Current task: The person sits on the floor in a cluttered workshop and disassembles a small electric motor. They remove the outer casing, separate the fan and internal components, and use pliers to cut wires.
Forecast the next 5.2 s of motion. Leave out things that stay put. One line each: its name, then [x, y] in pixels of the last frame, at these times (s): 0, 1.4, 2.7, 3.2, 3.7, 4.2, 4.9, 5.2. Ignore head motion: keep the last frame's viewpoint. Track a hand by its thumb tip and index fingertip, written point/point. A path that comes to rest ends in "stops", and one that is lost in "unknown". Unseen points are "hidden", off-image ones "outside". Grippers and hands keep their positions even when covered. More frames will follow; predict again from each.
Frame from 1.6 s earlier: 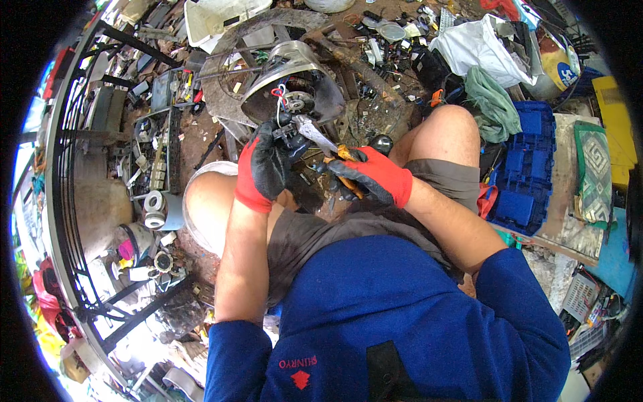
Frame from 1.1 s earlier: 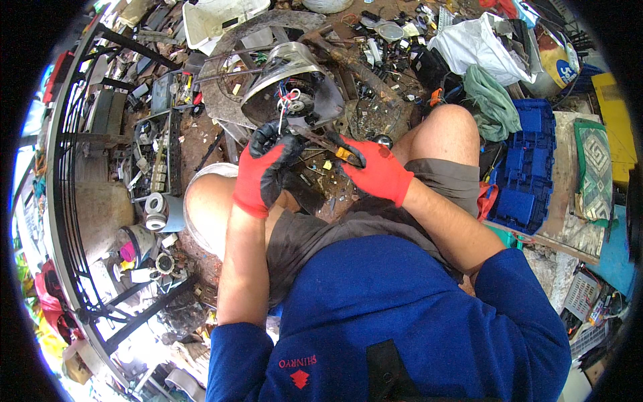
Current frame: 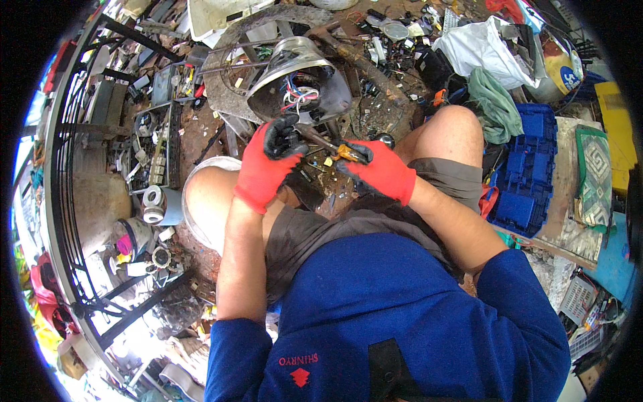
yellow-handled cutting pliers: [334, 149] [328, 137] [353, 132] [369, 119] [356, 128] [509, 123] hidden hidden
left hand: [298, 155]/[290, 123] [258, 121]/[239, 82] [292, 127]/[272, 103] [275, 120]/[267, 108] [298, 112]/[269, 92] [258, 112]/[244, 108] [250, 94]/[240, 71] [244, 96]/[237, 76]
right hand: [342, 166]/[337, 147] [343, 165]/[336, 134] [364, 158]/[353, 146] [374, 142]/[365, 131] [366, 148]/[360, 133] [501, 132]/[506, 127] [468, 177]/[478, 170] [467, 172]/[473, 167]

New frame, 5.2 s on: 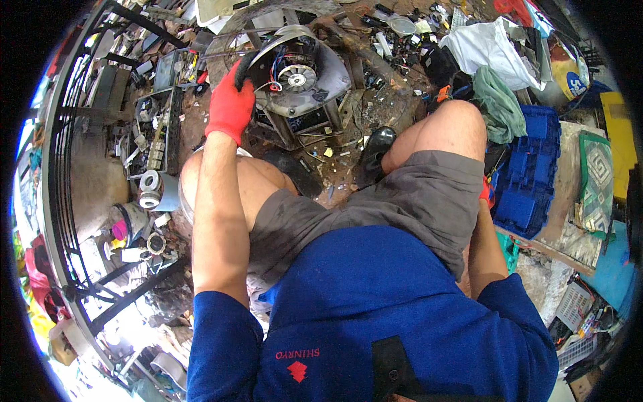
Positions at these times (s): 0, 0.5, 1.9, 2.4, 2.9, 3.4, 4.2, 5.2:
steel blender motor base: [295, 70] [291, 72] [293, 73] [299, 72] [299, 76] [302, 74] [302, 83] [275, 92]
left hand: [243, 83]/[237, 63] [246, 87]/[240, 65] [247, 89]/[243, 69] [254, 90]/[250, 71] [256, 97]/[253, 76] [279, 99]/[263, 69] [271, 103]/[260, 69] [258, 81]/[211, 50]
right hand: [469, 169]/[475, 164] [470, 167]/[475, 163] [342, 90]/[344, 82] [343, 89]/[346, 79] [336, 99]/[336, 85] [338, 103]/[337, 86] [343, 109]/[344, 77] [332, 91]/[339, 84]

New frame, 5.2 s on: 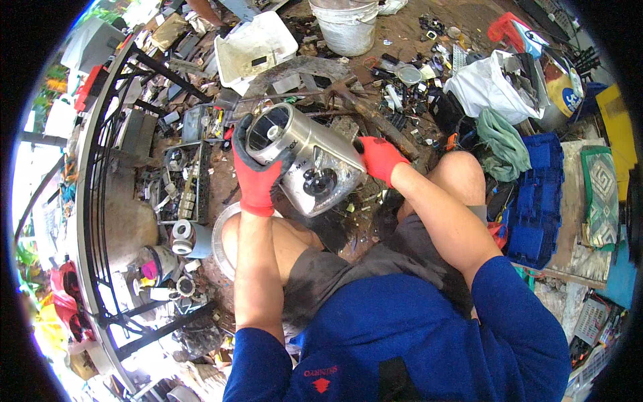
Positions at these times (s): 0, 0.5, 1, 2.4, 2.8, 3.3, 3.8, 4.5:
steel blender motor base: [304, 159] [299, 137] [301, 135] [307, 130] [315, 127] [331, 129] [334, 128] [357, 128]
rusty long-handled hammer: [376, 122] [376, 122] [398, 89] [378, 120] outside [490, 11] [423, 56] [475, 46]
left hand: [292, 154]/[248, 120] [314, 145]/[266, 117] [320, 146]/[275, 116] [327, 144]/[283, 112] [331, 139]/[286, 106] [348, 144]/[317, 110] [350, 147]/[313, 107] [373, 150]/[342, 107]
right hand: [354, 155]/[360, 147] [378, 139]/[387, 111] [408, 165]/[414, 131] [392, 148]/[405, 113] [515, 62]/[486, 36] [505, 92]/[479, 68] [459, 132]/[469, 94] [483, 128]/[470, 111]

